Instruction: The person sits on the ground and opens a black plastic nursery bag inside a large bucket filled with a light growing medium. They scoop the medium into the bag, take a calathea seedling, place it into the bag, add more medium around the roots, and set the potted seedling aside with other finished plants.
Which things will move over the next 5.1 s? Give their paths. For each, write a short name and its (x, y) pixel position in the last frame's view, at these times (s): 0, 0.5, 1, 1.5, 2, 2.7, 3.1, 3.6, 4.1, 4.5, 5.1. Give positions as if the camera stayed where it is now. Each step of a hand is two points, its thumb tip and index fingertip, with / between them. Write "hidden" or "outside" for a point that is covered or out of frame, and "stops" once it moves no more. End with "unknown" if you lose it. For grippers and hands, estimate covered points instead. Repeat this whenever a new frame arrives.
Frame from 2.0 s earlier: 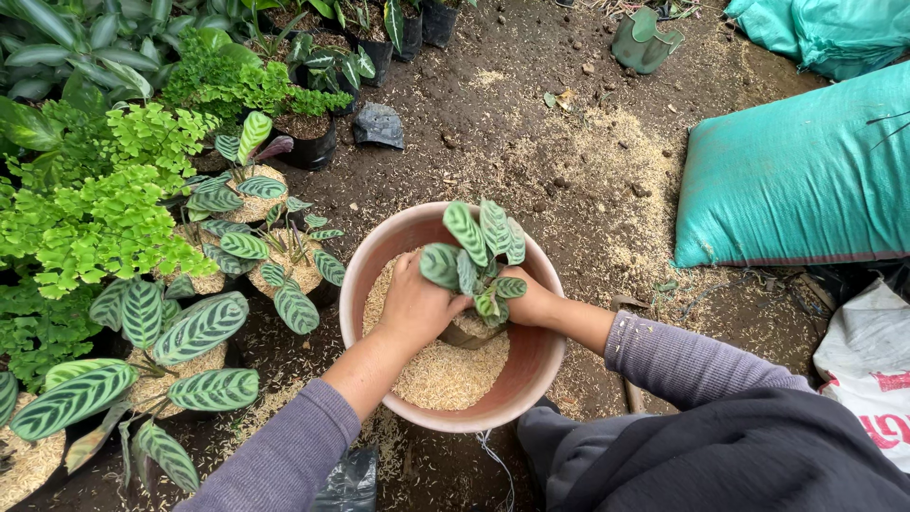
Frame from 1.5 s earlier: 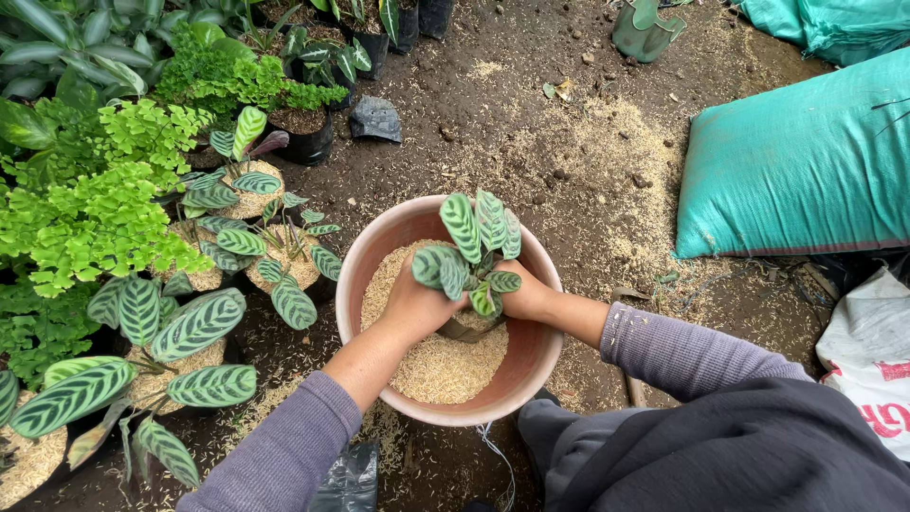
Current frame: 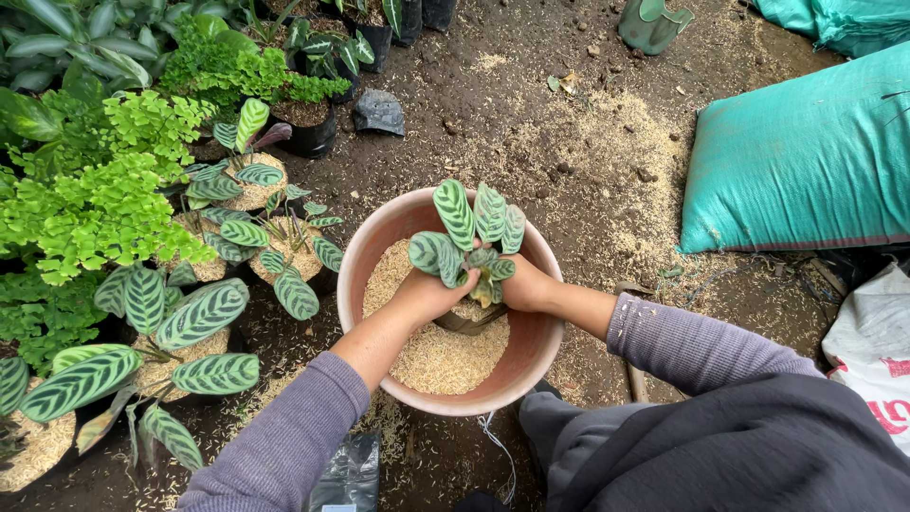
striped calathea seedling: (469, 242) (472, 245) (469, 246) (463, 240) (462, 237) (453, 232) (447, 225) (442, 224) (441, 223) (441, 224) (488, 248)
left hand: (477, 276)/(475, 256) (469, 308)/(471, 283) (482, 295)/(484, 255) (478, 289)/(471, 261) (482, 281)/(481, 251) (474, 280)/(472, 254) (475, 271)/(469, 241) (470, 268)/(466, 250) (469, 266)/(467, 242) (473, 268)/(465, 240) (479, 291)/(482, 264)
right hand: (484, 279)/(464, 271) (477, 286)/(467, 274) (489, 287)/(479, 272) (506, 272)/(517, 279) (448, 396)/(399, 361) (470, 392)/(426, 380) (480, 386)/(445, 362) (499, 311)/(484, 290) (492, 296)/(480, 268) (501, 297)/(482, 279) (411, 387)/(401, 375)

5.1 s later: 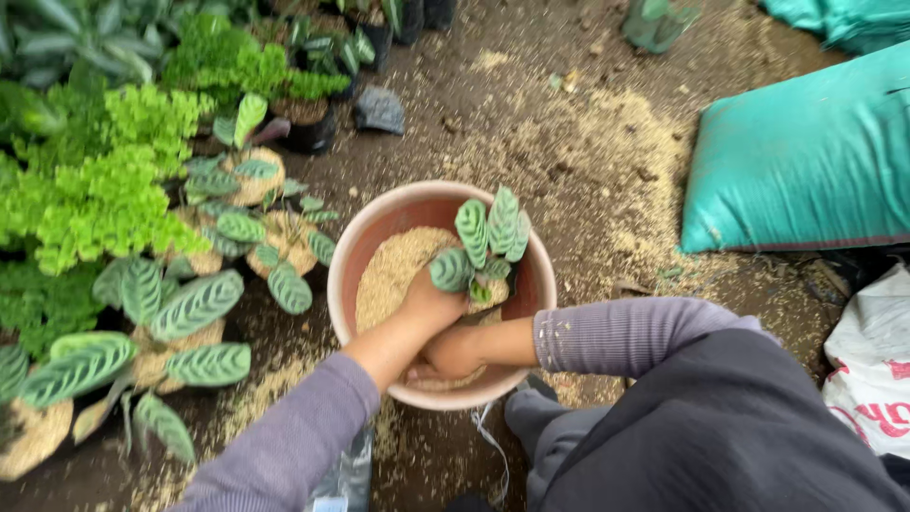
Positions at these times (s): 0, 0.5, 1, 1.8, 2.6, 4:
striped calathea seedling: (482, 245) (518, 263) (504, 250) (530, 296) (525, 336) (526, 309)
filled black nursery bag: (486, 296) (486, 296) (486, 296) (486, 296) (486, 296) (430, 289)
left hand: (473, 288)/(476, 261) (482, 304)/(510, 264) (480, 280)/(501, 260) (498, 301)/(507, 284) (512, 291)/(523, 273) (492, 304)/(501, 286)
right hand: (405, 382)/(395, 370) (461, 377)/(446, 361) (507, 353)/(458, 333) (484, 271)/(445, 256) (410, 334)/(366, 318) (482, 266)/(458, 263)

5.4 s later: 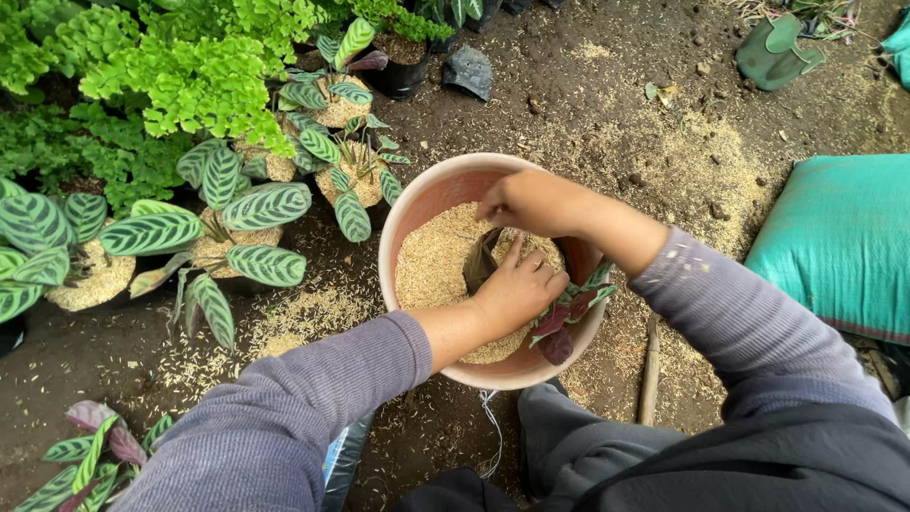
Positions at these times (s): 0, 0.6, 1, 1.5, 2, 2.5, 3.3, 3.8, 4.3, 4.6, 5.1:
striped calathea seedling: (572, 313) (556, 337) (573, 309) (563, 272) (532, 202) (523, 190) (514, 188) (512, 186) (529, 189) (538, 197) (531, 203)
filled black nursery bag: (505, 252) (529, 286) stops
left hand: (538, 294)/(553, 278) (555, 296)/(563, 281) (539, 300)/(549, 285) (522, 291)/(552, 256) (542, 238)/(533, 223) (526, 241)/(527, 220) (526, 248)/(532, 225) (528, 244)/(536, 225) (537, 235)/(536, 210) (540, 235)/(539, 213) (496, 262)/(515, 217)
right hand: (498, 227)/(484, 219) (451, 293)/(408, 277) (540, 254)/(505, 221) (555, 232)/(538, 215) (635, 201)/(623, 190) (559, 275)/(537, 235) (488, 350)/(456, 333) (546, 282)/(529, 243) (539, 292)/(506, 270) (538, 298)/(505, 273) (512, 343)/(486, 334)

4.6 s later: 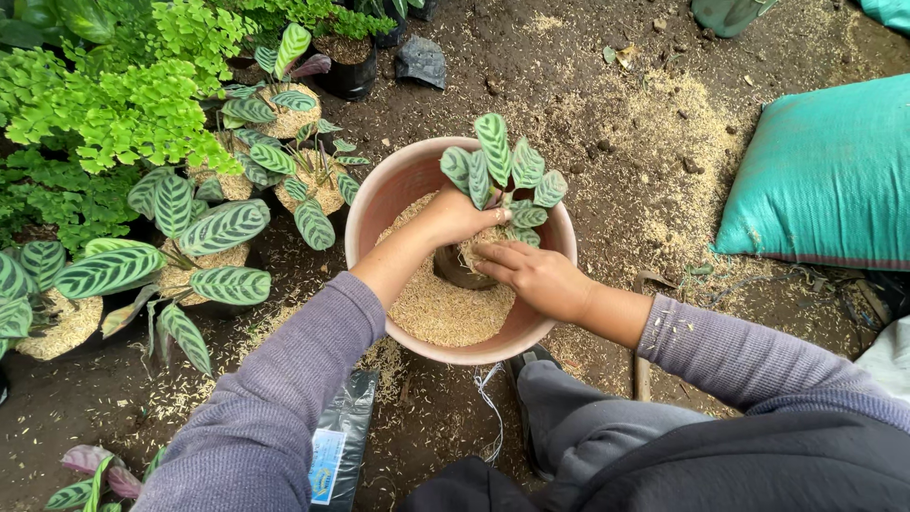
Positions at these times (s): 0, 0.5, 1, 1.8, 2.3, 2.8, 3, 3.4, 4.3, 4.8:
striped calathea seedling: (500, 176) (495, 184) (507, 183) (497, 201) (487, 215) (483, 220) (484, 220) (483, 203) (476, 198) (478, 210)
left hand: (508, 214)/(505, 192) (469, 247)/(482, 199) (505, 270)/(519, 190) (505, 264)/(515, 237) (497, 242)/(505, 242) (504, 235)/(504, 194) (504, 235)/(510, 186) (501, 249)/(513, 230) (448, 227)/(446, 218) (455, 242)/(454, 214)
right hand: (512, 277)/(476, 256) (494, 325)/(468, 319) (472, 346)/(450, 325) (527, 316)/(507, 298) (553, 194)/(542, 187) (513, 222)/(499, 196) (497, 223)/(483, 208) (538, 228)/(519, 213) (532, 222)/(543, 226) (530, 204)/(550, 203)

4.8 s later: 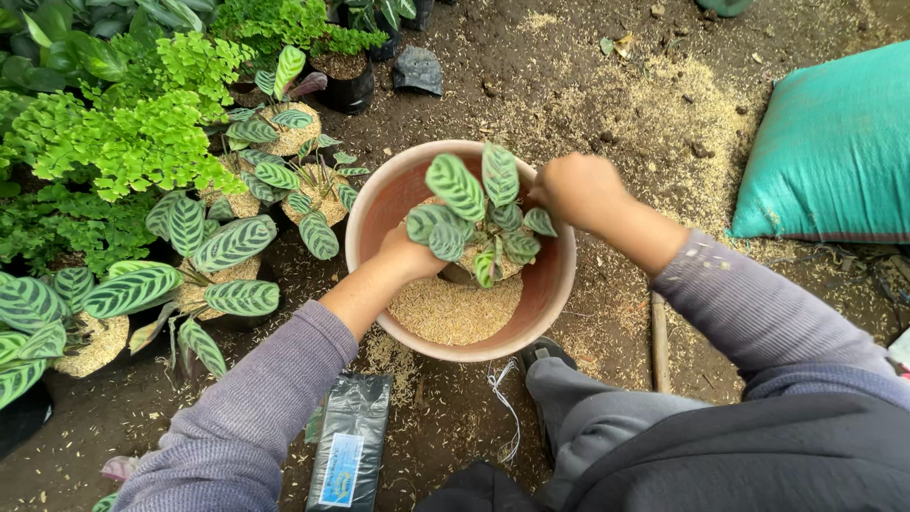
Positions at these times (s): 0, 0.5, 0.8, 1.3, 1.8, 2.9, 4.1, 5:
striped calathea seedling: (479, 210) (492, 197) (501, 194) (494, 171) (495, 200) (476, 191) outside (129, 355)
filled black nursery bag: (481, 262) (473, 257) (473, 257) (473, 257) (481, 264) (480, 250) (94, 437) (204, 361)
left hand: (458, 243)/(456, 216) (498, 229)/(498, 197) (500, 221)/(500, 189) (505, 207)/(506, 171) (470, 244)/(464, 204) (447, 225)/(436, 218) (29, 473)/(65, 445) (171, 382)/(190, 368)
right hand: (529, 201)/(550, 198) (452, 309)/(394, 313) (470, 334)/(446, 318) (497, 252)/(473, 233) (503, 337)/(506, 334) (541, 218)/(541, 215) (490, 419)/(465, 436) (505, 431)/(492, 436)

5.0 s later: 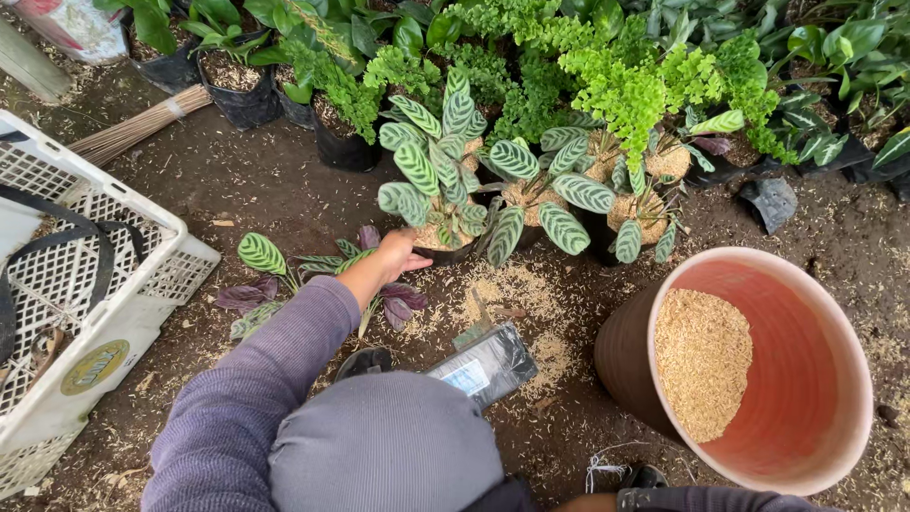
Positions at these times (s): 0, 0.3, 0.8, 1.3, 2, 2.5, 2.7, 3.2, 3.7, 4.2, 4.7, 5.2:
striped calathea seedling: (428, 192) (420, 188) (428, 177) (439, 170) (434, 168) (433, 168) (429, 177) stops
pack of black bags with blue label: (481, 370) (481, 370) (481, 370) (481, 370) (481, 370) (481, 370) (481, 370) (481, 370) (481, 370) (468, 382) (464, 384) (457, 383)
left hand: (416, 227)/(425, 230) (416, 225)/(417, 227) (416, 217)/(416, 195) (419, 203)/(413, 185) (423, 214)/(403, 211) (424, 209)/(407, 210) (397, 226)/(393, 217) (304, 322)/(312, 316) (412, 399)/(422, 383) (416, 385)/(422, 375) (413, 390)/(420, 373) (392, 356)/(405, 345)
right hand: outside/(538, 504) outside/(521, 508) (465, 313)/(471, 281) (456, 263)/(484, 238) (480, 237)/(484, 230) (521, 227)/(513, 220) (507, 300)/(493, 278) (442, 358)/(426, 350) (541, 351)/(541, 340) (497, 362)/(512, 349) (513, 342)/(517, 347) (534, 296)/(544, 268)

